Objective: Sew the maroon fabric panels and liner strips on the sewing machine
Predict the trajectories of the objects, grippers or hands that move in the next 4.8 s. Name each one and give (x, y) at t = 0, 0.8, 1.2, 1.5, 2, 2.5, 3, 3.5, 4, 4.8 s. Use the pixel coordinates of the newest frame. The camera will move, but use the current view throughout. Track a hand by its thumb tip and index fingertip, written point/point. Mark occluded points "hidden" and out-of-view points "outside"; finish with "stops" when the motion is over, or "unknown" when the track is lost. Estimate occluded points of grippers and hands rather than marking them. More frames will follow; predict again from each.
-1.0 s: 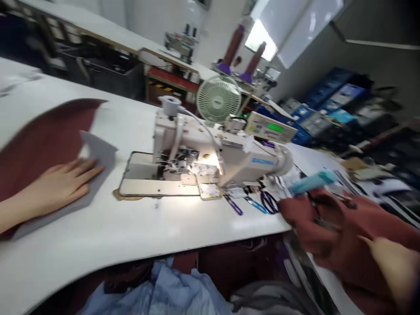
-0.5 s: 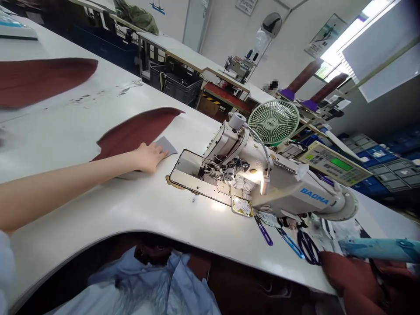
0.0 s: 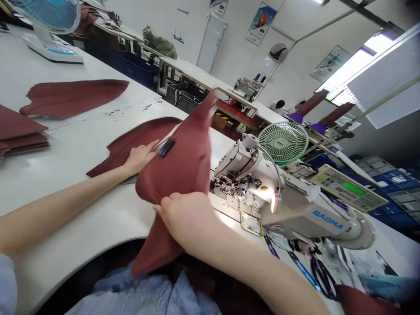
gray liner strip: (148, 162) (152, 152) (161, 174) (160, 169) (169, 176) (171, 174) (176, 174) (176, 175) (178, 175) (177, 171)
large maroon fabric panel: (177, 175) (133, 196) (143, 224) (145, 226) (160, 228) (164, 226) (168, 227) (168, 226) (172, 226) (165, 218)
left hand: (150, 150)/(154, 138) (176, 165)/(193, 159) (189, 188)/(202, 182) (194, 181)/(201, 175) (199, 195)/(207, 188) (201, 193)/(209, 189) (205, 197)/(213, 190) (205, 195)/(211, 191) (205, 193)/(209, 196) (205, 190)/(205, 195)
right hand: (157, 210)/(163, 216) (149, 192)/(160, 173) (186, 220)/(175, 206) (197, 199)/(193, 189) (199, 212)/(196, 202) (201, 214)/(198, 201) (204, 217)/(202, 203) (207, 215)/(204, 204) (209, 218)/(207, 220) (206, 214)/(203, 207)

